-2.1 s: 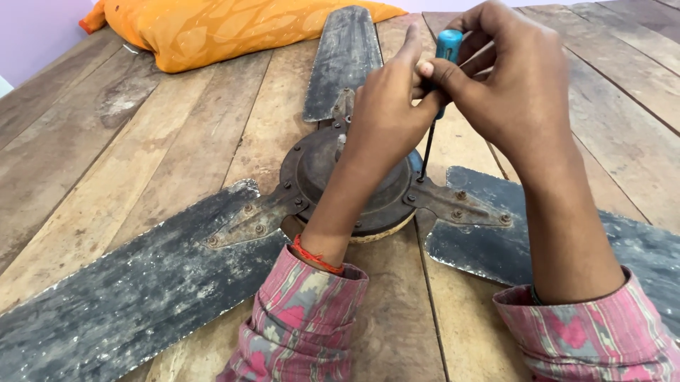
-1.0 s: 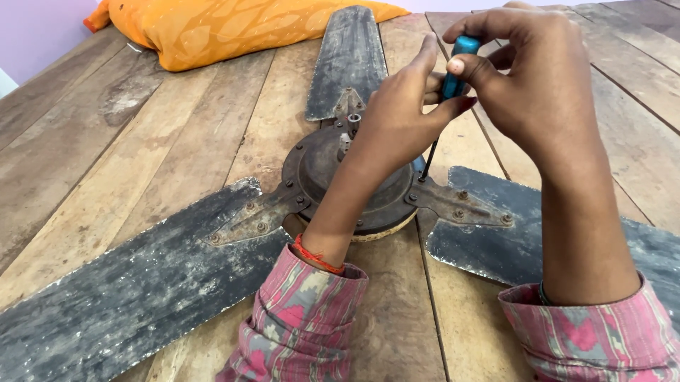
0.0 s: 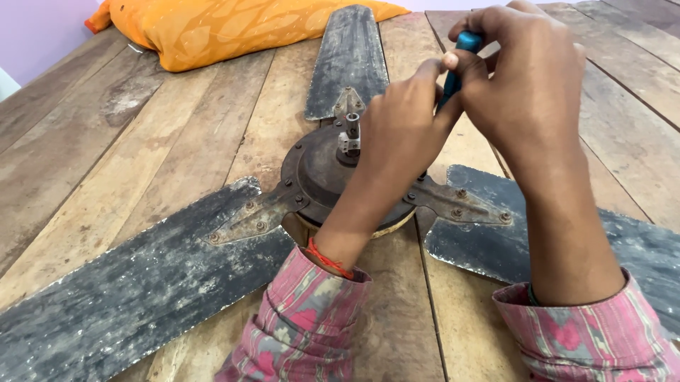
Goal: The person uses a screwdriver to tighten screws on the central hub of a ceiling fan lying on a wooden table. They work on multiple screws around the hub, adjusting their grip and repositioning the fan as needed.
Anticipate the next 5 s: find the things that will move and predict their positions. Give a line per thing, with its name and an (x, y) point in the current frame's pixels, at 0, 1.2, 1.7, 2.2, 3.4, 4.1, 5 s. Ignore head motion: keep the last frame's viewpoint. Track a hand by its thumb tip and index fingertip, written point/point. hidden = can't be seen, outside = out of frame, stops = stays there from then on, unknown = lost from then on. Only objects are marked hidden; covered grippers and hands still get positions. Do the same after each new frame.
blue-handled screwdriver: (447, 95) (439, 104) (441, 101) (444, 96) (442, 93) (436, 109) (437, 112)
left hand: (467, 93)/(443, 77) (447, 83)/(427, 30) (461, 97)/(442, 70) (460, 96)/(445, 85) (449, 90)/(429, 80) (447, 98)/(426, 99) (449, 101)/(422, 100)
right hand: (456, 53)/(460, 35) (449, 64)/(427, 18) (443, 64)/(448, 30) (439, 60)/(456, 29) (432, 57)/(446, 15) (427, 72)/(438, 34) (422, 75)/(436, 33)

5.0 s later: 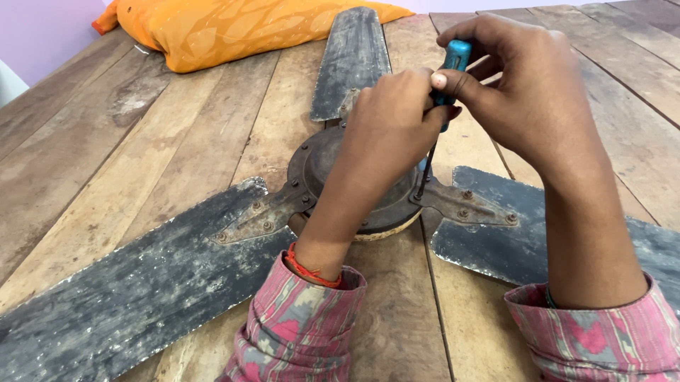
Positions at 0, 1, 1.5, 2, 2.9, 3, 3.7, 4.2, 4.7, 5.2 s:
left hand: (455, 101)/(428, 100) (468, 100)/(446, 66) (444, 97)/(435, 72) (459, 103)/(456, 49) (477, 111)/(447, 70) (473, 109)/(448, 66) (462, 113)/(447, 95) (468, 110)/(440, 84) (460, 109)/(444, 94) (469, 104)/(441, 93)
right hand: (429, 75)/(442, 35) (440, 79)/(465, 45) (436, 79)/(453, 48) (454, 62)/(445, 42) (431, 72)/(475, 59) (432, 71)/(473, 53) (448, 70)/(443, 45) (419, 77)/(437, 41) (460, 64)/(443, 16) (441, 73)/(441, 47)

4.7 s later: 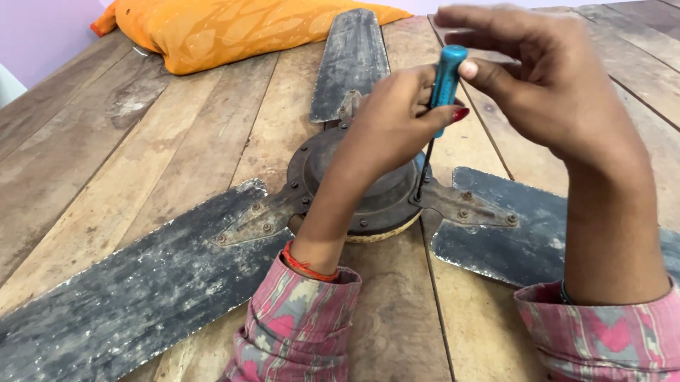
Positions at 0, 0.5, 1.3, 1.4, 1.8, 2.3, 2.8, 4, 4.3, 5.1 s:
left hand: (461, 111)/(445, 96) (470, 106)/(442, 95) (448, 104)/(437, 55) (450, 106)/(437, 48) (441, 111)/(415, 18) (462, 119)/(435, 26) (446, 112)/(425, 26) (465, 113)/(444, 33) (478, 124)/(457, 66) (476, 135)/(441, 103)
right hand: (461, 66)/(444, 18) (442, 74)/(442, 49) (429, 77)/(459, 53) (441, 87)/(442, 43) (443, 70)/(428, 44) (428, 83)/(462, 56) (452, 84)/(439, 42) (466, 90)/(453, 53) (454, 85)/(478, 55) (454, 82)/(495, 55)

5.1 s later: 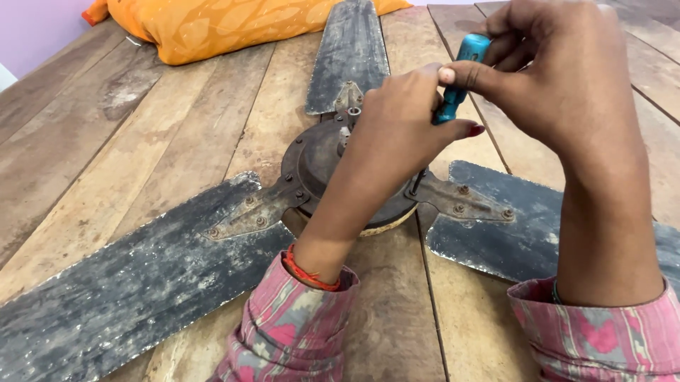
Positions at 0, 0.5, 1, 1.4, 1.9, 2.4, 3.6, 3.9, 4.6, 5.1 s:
blue-handled screwdriver: (448, 107) (442, 108) (443, 107) (434, 111) (439, 109) (429, 106) (450, 109) (464, 113) (445, 118) (448, 113)
left hand: (474, 127)/(439, 95) (449, 121)/(448, 106) (470, 122)/(445, 102) (446, 126)/(454, 114) (436, 135)/(437, 136) (406, 166)/(417, 126) (376, 112)/(372, 107) (376, 113)/(373, 109) (375, 112)/(371, 109) (379, 108)/(365, 85)
right hand: (452, 72)/(495, 43) (457, 61)/(443, 39) (447, 62)/(484, 46) (436, 86)/(426, 48) (418, 79)/(456, 45) (423, 86)/(418, 24) (423, 174)/(421, 171) (428, 172)/(430, 172) (416, 175)/(426, 172) (412, 173)/(433, 174)

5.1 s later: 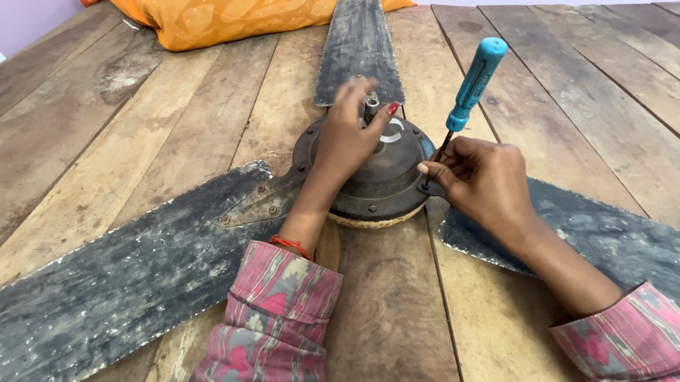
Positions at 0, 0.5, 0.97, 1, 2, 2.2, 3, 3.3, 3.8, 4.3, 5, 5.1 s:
left hand: (394, 102)/(381, 79) (500, 89)/(498, 32) (488, 79)/(502, 32) (489, 76)/(502, 30) (525, 74)/(505, 37) (520, 69)/(485, 63) (476, 58)/(503, 28) (485, 51)/(487, 19) (481, 59)/(499, 16) (491, 57)/(500, 20) (487, 54)/(503, 22) (489, 57)/(505, 26)
right hand: (424, 168)/(444, 169) (434, 165)/(442, 159) (421, 167)/(446, 165) (421, 167)/(448, 165) (447, 163)/(450, 152) (446, 160)/(453, 150) (436, 160)/(425, 148) (440, 155)/(440, 151) (436, 158)/(442, 154) (438, 158)/(438, 145) (432, 160)/(446, 158) (431, 162)/(446, 157)

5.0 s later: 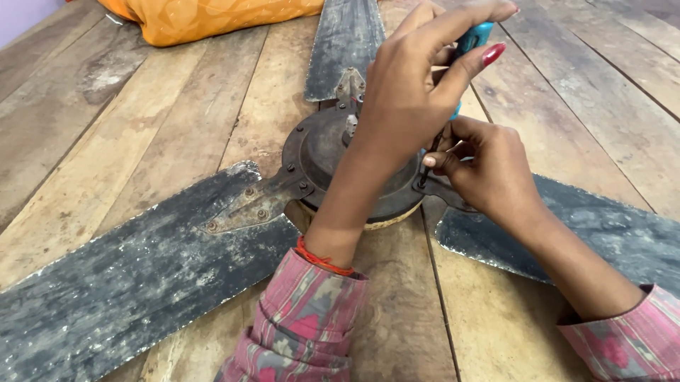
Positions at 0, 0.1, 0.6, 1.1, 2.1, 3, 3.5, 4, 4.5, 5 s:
blue-handled screwdriver: (454, 99) (455, 101) (454, 95) (449, 96) (461, 104) (462, 94) (457, 101) (447, 103) (432, 98) (417, 101)
left hand: (486, 45)/(502, 9) (487, 48)/(505, 14) (470, 53)/(482, 14) (497, 59)/(495, 1) (495, 50)/(517, 31) (451, 33)/outside (428, 25)/outside (438, 48)/outside (370, 245)/(352, 178) (360, 248)/(349, 181)
right hand: (429, 158)/(444, 155) (427, 159)/(444, 154) (427, 157)/(441, 152) (426, 160)/(440, 154) (422, 163)/(442, 163) (454, 75)/(468, 11) (428, 86)/(475, 36) (439, 100)/(451, 16) (423, 93)/(444, 24) (423, 86)/(417, 19)

